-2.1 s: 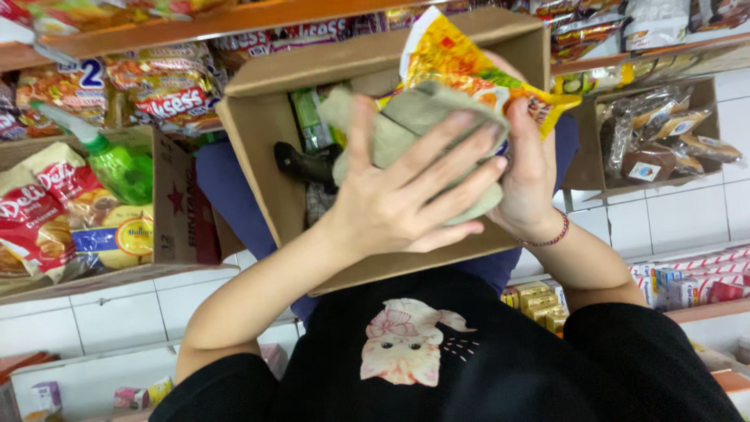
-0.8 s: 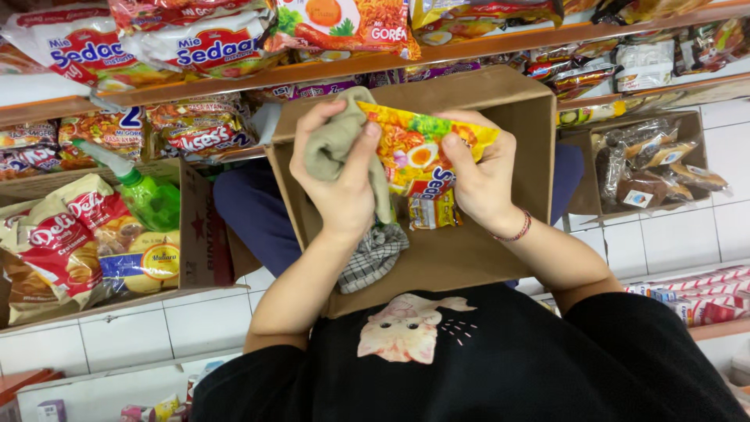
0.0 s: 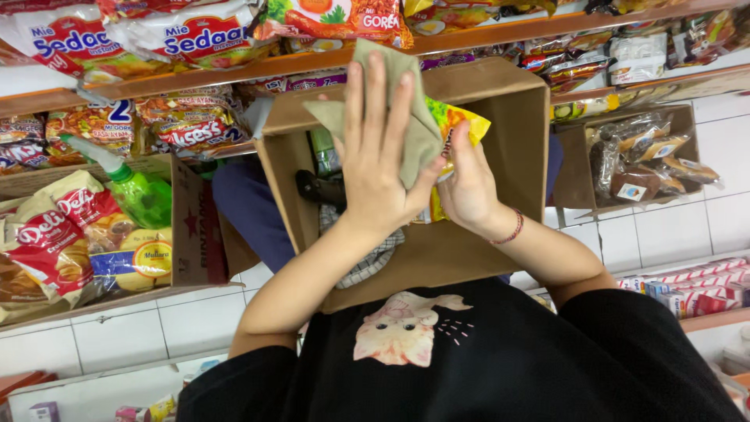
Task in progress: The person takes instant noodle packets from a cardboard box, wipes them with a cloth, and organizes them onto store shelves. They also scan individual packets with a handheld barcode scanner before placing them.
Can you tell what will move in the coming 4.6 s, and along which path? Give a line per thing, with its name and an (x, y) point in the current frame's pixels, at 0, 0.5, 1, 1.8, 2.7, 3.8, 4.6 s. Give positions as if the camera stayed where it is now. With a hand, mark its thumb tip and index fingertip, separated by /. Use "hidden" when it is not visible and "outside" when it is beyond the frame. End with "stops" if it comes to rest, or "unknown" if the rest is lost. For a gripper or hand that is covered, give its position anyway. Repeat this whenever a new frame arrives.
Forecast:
yellow Mie Sedaap noodle packet: (451, 131) (431, 92) (504, 94) (451, 96) (426, 97) (456, 129) (504, 108)
olive green cloth: (393, 117) (428, 147) (367, 140) (404, 202) (422, 135) (401, 187) hidden
checkered cloth: (366, 256) (366, 256) (366, 256) (366, 256) (366, 256) (366, 256) (359, 187)
left hand: (450, 158)/(417, 91) (460, 183)/(473, 140) (384, 164)/(363, 90) (411, 219)/(433, 198) (461, 183)/(474, 135) (384, 260)/(375, 225) (313, 225)/(351, 163)
right hand: (466, 126)/(431, 106) (513, 94)/(454, 57) (617, 74)/(562, 36) (503, 81)/(462, 64) (503, 104)/(437, 92) (500, 94)/(473, 95) (489, 115)/(464, 91)

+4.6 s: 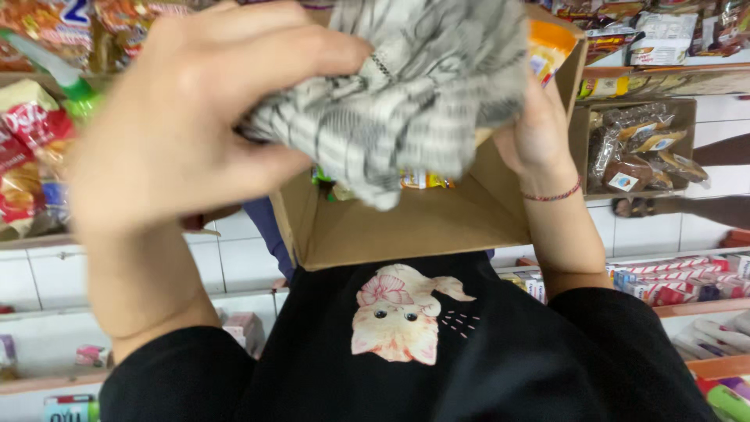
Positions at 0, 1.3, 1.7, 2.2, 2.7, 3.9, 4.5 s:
yellow Mie Sedaap noodle packet: (545, 53) (263, 33) (236, 25) (237, 29) (234, 20) (295, 132) (364, 85)
checkered cloth: (398, 100) (279, 154) (97, 134) (220, 186) (241, 148) outside (397, 193)
left hand: (311, 157)/(371, 81) (283, 161)/(270, 130) (155, 161)/(135, 121) (253, 173)/(205, 163) (266, 160)/(245, 128) outside (397, 213)/(396, 149)
right hand: (527, 58)/(500, 25) (320, 2)/outside (335, 20)/outside (252, 58)/(231, 17) (298, 51)/(231, 48) (387, 155)/(299, 104) (393, 169)/(325, 44)

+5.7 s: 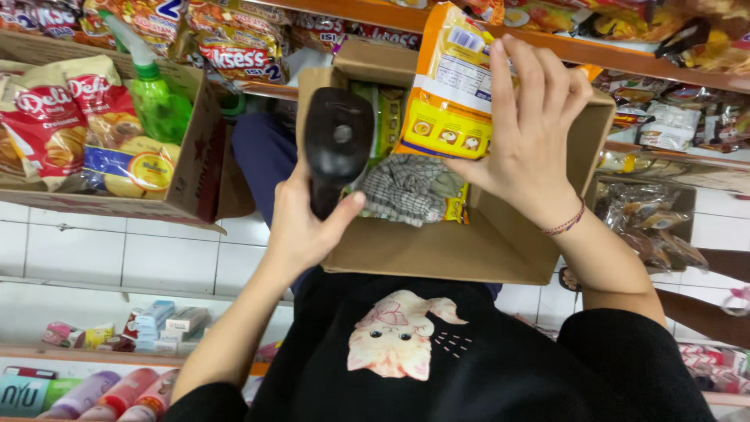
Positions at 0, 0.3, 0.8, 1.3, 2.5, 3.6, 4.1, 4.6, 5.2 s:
yellow Mie Sedaap noodle packet: (466, 91) (446, 98) (444, 94) (461, 101) (493, 156) (276, 25) hidden hidden hidden
black barcode scanner: (336, 141) (400, 187) (407, 191) (392, 165) hidden (340, 145) stops
left hand: (362, 200)/(345, 159) (415, 235)/(397, 174) (414, 239)/(396, 168) (396, 223)/(380, 160) (410, 153)/(402, 113) (224, 151)/outside unknown
right hand: (448, 159)/(503, 57) (434, 149)/(471, 71) (446, 135)/(472, 69) (442, 158)/(494, 72) (541, 160)/(474, 131) (410, 48)/outside unknown

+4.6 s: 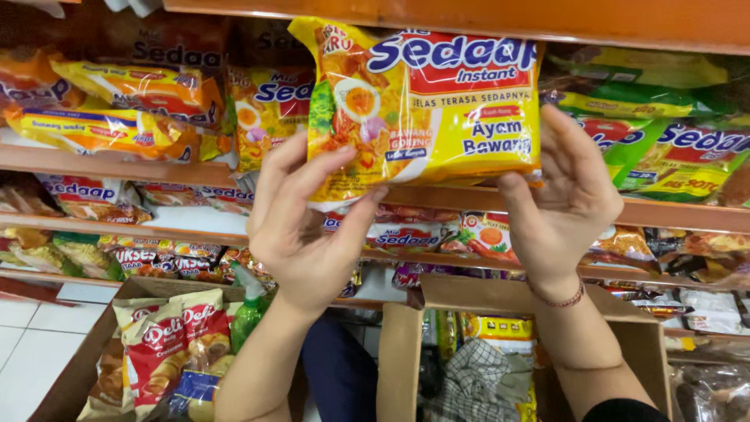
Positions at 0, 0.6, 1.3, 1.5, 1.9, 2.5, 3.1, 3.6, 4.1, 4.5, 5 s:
yellow Mie Sedaap noodle packet: (422, 108) (422, 76) (435, 72) (438, 67) (439, 123) stops
yellow Mie Sedaap noodle packet: (497, 332) (497, 332) (497, 332) (497, 332) (497, 332) (497, 332) (497, 332) (512, 365) (553, 413) (580, 410) (553, 364)
left hand: (376, 186)/(342, 155) (377, 115)/(340, 109) (420, 133)/(388, 82) (421, 144)/(391, 99) (455, 279)/(441, 230) (503, 345)/(499, 320) (513, 382)/(518, 361) (518, 373)/(523, 344) (547, 393)/(573, 387) (564, 399)/(585, 349) (547, 347)/(558, 336)
right hand: (506, 168)/(555, 112) (499, 134)/(529, 131) (463, 151)/(500, 85) (460, 166)/(498, 96) (490, 252)/(511, 197) (568, 362)/(567, 329) (583, 368)/(583, 351) (593, 367)/(586, 357) (606, 385)/(592, 366) outside/(625, 337) (644, 370)/(628, 345)

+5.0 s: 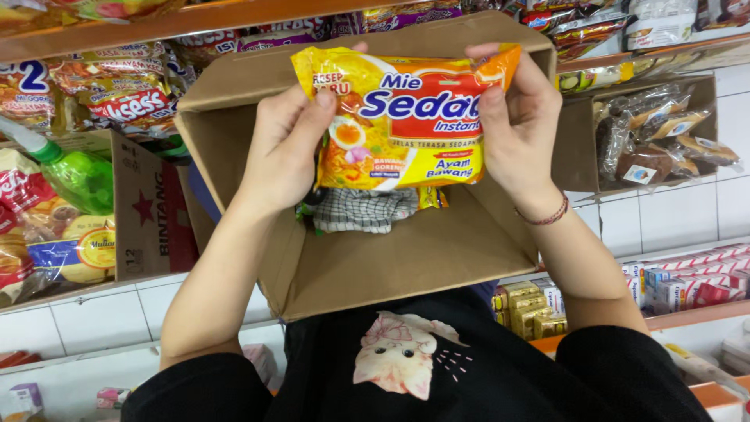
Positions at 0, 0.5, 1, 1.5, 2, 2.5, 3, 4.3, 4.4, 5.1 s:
yellow Mie Sedaap noodle packet: (404, 120) (405, 110) (406, 121) (399, 118) (355, 83) outside hidden hidden hidden hidden
left hand: (331, 96)/(361, 73) (305, 81)/(354, 57) (294, 84)/(323, 75) (282, 89)/(299, 106) (303, 182)/(194, 93) unknown
right hand: (483, 91)/(479, 59) (505, 91)/(504, 90) (513, 88)/(500, 78) (469, 141)/(459, 126) (409, 143)/(412, 81) outside unknown

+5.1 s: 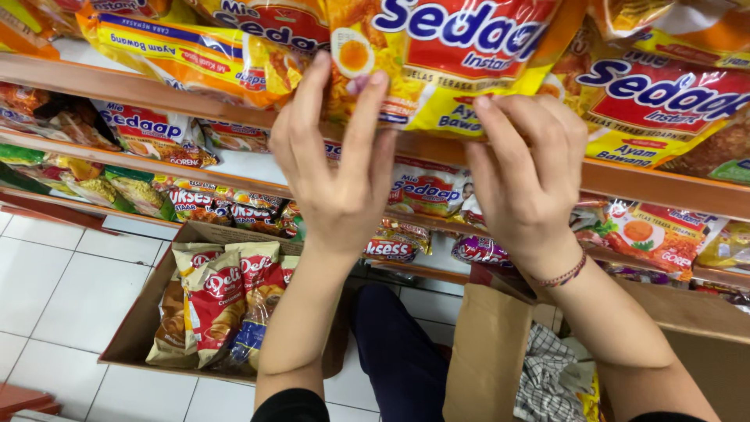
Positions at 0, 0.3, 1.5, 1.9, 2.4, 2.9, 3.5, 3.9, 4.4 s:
yellow Mie Sedaap noodle packet: (445, 53) (460, 50) (457, 13) (449, 42) (449, 42) hidden hidden hidden hidden
green and yellow noodle packet: hidden hidden hidden hidden hidden hidden (708, 376) (628, 336) (668, 360)
left hand: (386, 119)/(374, 80) (427, 112)/(404, 99) (425, 120)/(408, 57) (425, 150)/(409, 102) (445, 250)/(444, 215) (627, 370)/(646, 344) (614, 401)/(613, 386) (618, 352)/(577, 310) (635, 362)/(614, 332)
right hand: (478, 136)/(481, 100) (515, 127)/(503, 117) (472, 147)/(494, 75) (456, 170)/(477, 101) (463, 255)/(468, 199) (669, 389)/(681, 350) (724, 402)/(729, 387) (713, 401)/(707, 379) (722, 401)/(744, 362)

